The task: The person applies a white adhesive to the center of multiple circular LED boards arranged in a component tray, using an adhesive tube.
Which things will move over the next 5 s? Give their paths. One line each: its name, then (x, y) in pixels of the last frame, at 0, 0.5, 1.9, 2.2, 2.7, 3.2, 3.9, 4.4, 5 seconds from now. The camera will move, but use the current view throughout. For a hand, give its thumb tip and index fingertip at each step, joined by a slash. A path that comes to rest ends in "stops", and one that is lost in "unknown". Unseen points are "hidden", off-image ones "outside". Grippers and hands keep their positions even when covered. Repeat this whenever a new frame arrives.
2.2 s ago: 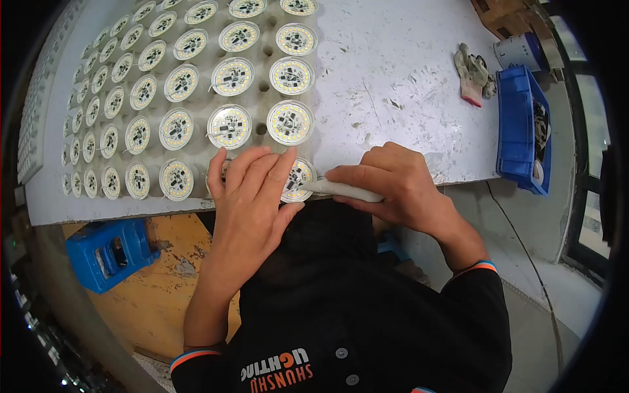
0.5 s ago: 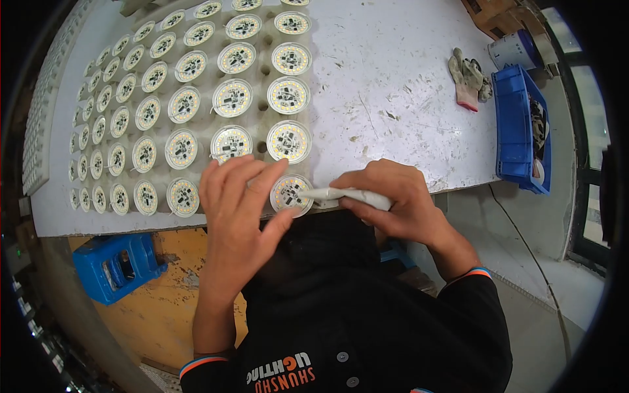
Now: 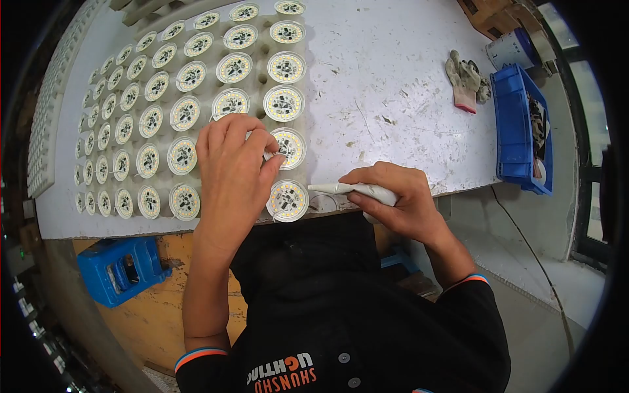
white adhesive piping bag: (366, 191) (366, 187) (351, 169) (340, 169) (335, 168) (336, 168) (368, 148) (377, 150) (374, 150)
left hand: (275, 161)/(269, 151) (285, 137)/(278, 130) (279, 177)/(283, 129) (282, 175)/(284, 132) (285, 171)/(278, 139) (285, 171)/(277, 140) (261, 116)/(263, 93) (294, 112)/(295, 103) (268, 100)/(280, 76)
right hand: (352, 195)/(346, 180) (354, 193)/(346, 177) (338, 174)/(333, 152) (331, 174)/(322, 152) (326, 172)/(317, 153) (329, 171)/(322, 155) (352, 151)/(345, 135) (361, 154)/(355, 139) (358, 156)/(354, 140)

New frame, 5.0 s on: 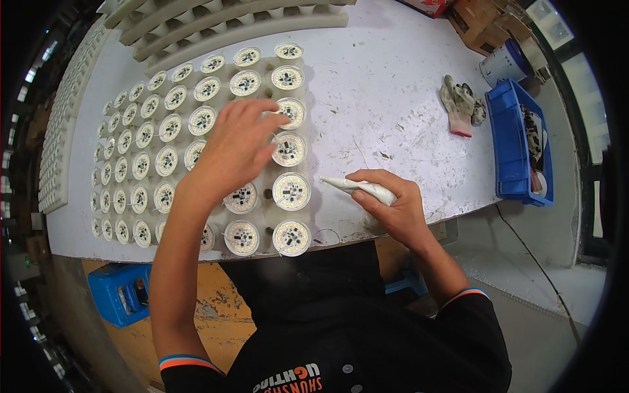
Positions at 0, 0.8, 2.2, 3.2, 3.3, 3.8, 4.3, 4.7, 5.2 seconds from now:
white adhesive piping bag: (369, 189) (346, 169) (331, 166) (365, 159) (367, 160) (366, 159) (363, 145) (338, 130) (327, 129)
left hand: (273, 147)/(282, 125) (274, 170)/(281, 134) (278, 170)/(284, 134) (291, 124)/(295, 103) (293, 123)/(299, 103) (282, 99)/(279, 95) (271, 128)/(295, 99) (281, 132)/(290, 97) (285, 131)/(289, 98)
right hand: (354, 195)/(350, 180) (332, 172)/(330, 154) (316, 167)/(318, 157) (351, 162)/(346, 151) (351, 161)/(347, 151) (352, 163)/(348, 151) (348, 148)/(345, 135) (321, 132)/(322, 119) (312, 131)/(316, 122)

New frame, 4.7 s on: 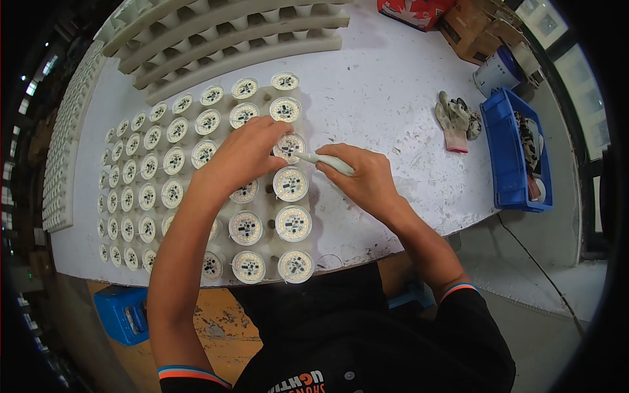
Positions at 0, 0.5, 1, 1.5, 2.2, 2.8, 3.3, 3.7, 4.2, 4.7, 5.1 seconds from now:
white adhesive piping bag: (335, 163) (326, 161) (326, 160) (327, 159) (345, 152) (361, 151) (358, 151) (354, 135) (327, 127) (321, 126) (321, 127)
left hand: (281, 165)/(288, 130) (285, 163)/(287, 132) (285, 163)/(288, 131) (285, 163)/(288, 131) (269, 139)/(268, 120) (286, 118)/(286, 109) (266, 101)/(268, 88) (273, 131)/(288, 97) (281, 129)/(284, 101) stops
right hand: (319, 166)/(320, 153) (311, 164)/(314, 154) (312, 163)/(315, 154) (311, 162)/(316, 156) (329, 152)/(325, 143) (344, 151)/(342, 143) (343, 152)/(339, 142) (338, 139)/(337, 127) (313, 129)/(314, 117) stops

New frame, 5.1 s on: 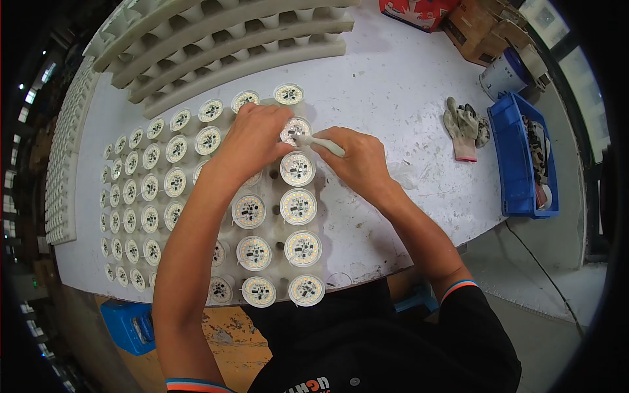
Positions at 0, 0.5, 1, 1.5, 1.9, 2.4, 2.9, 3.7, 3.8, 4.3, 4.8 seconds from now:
white adhesive piping bag: (329, 145) (330, 146) (349, 141) (371, 145) (372, 138) (347, 110) (327, 103) (315, 106) (315, 105) (311, 103) (311, 99)
left hand: (286, 149)/(290, 119) (287, 149)/(290, 118) (278, 138)/(280, 107) (290, 94)/(291, 90) (277, 96)/(271, 94) (273, 104)/(270, 101) (275, 105)/(273, 103) (272, 107)/(271, 104) (272, 107)/(271, 103) (270, 104)/(268, 101) (267, 101)/(266, 98)
right hand: (316, 147)/(318, 139) (316, 147)/(319, 140) (330, 142)/(328, 136) (355, 143)/(349, 137) (354, 137)/(350, 129) (329, 113)/(329, 104) (312, 106)/(312, 96) (304, 108)/(305, 99) (305, 108)/(305, 99) (302, 105)/(305, 98) (300, 102)/(304, 97)

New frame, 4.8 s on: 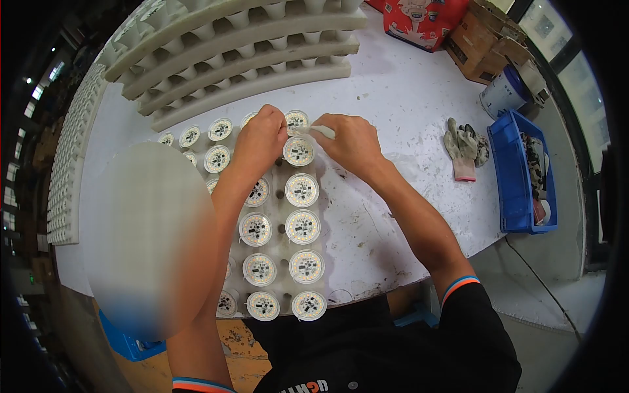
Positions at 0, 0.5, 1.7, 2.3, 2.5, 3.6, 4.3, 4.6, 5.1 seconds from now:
white adhesive piping bag: (323, 131) (396, 169) (403, 175) (401, 172) (402, 171) (400, 168) stops
foam tray of LED bulbs: (187, 220) (187, 220) (174, 225) (143, 232) (142, 243) (103, 195) stops
foam tray of LED bulbs: (194, 5) (194, 5) (194, 5) (194, 5) (194, 5) (194, 5) (194, 5) (194, 5) outside
left hand: (282, 131)/(280, 127) (200, 221)/(190, 192) (211, 311)/(207, 302) (133, 300)/(136, 291) (137, 306)/(137, 297) (160, 286)/(162, 283) (136, 257)/(141, 250) (167, 111)/(176, 99) (205, 20)/(214, 32)
right hand: (314, 134)/(317, 128) (408, 131)/(403, 132) (417, 147)/(410, 152) (417, 145)/(410, 157) (418, 145)/(411, 159) (419, 146)/(410, 153) (408, 147)/(404, 141) (406, 145)/(403, 142) (402, 143)/(397, 139)

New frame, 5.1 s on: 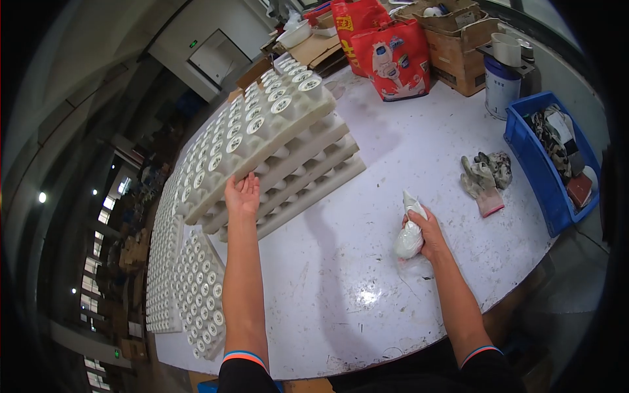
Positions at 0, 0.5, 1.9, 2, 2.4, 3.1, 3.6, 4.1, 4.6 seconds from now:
white adhesive piping bag: (411, 234) (411, 233) (500, 234) (524, 263) (528, 348) (420, 373) (365, 370) (361, 370) (354, 372)
foam tray of LED bulbs: (246, 123) (243, 123) (299, 223) (331, 250) (370, 282) stops
left hand: (232, 173)/(244, 175) (215, 156)/(229, 161) (228, 340)/(231, 317) (259, 365)/(262, 342) (354, 356)/(355, 340) (427, 372)/(433, 361) (316, 373)/(305, 361) (315, 375)/(310, 371) (331, 380)/(315, 376)
right hand: (408, 212)/(407, 208) (408, 212)/(405, 210) (504, 218)/(491, 204) (536, 242)/(526, 222) (553, 324)/(555, 303) (393, 387)/(394, 366) (359, 379)/(352, 365) (358, 379)/(349, 367) (351, 381)/(341, 365)

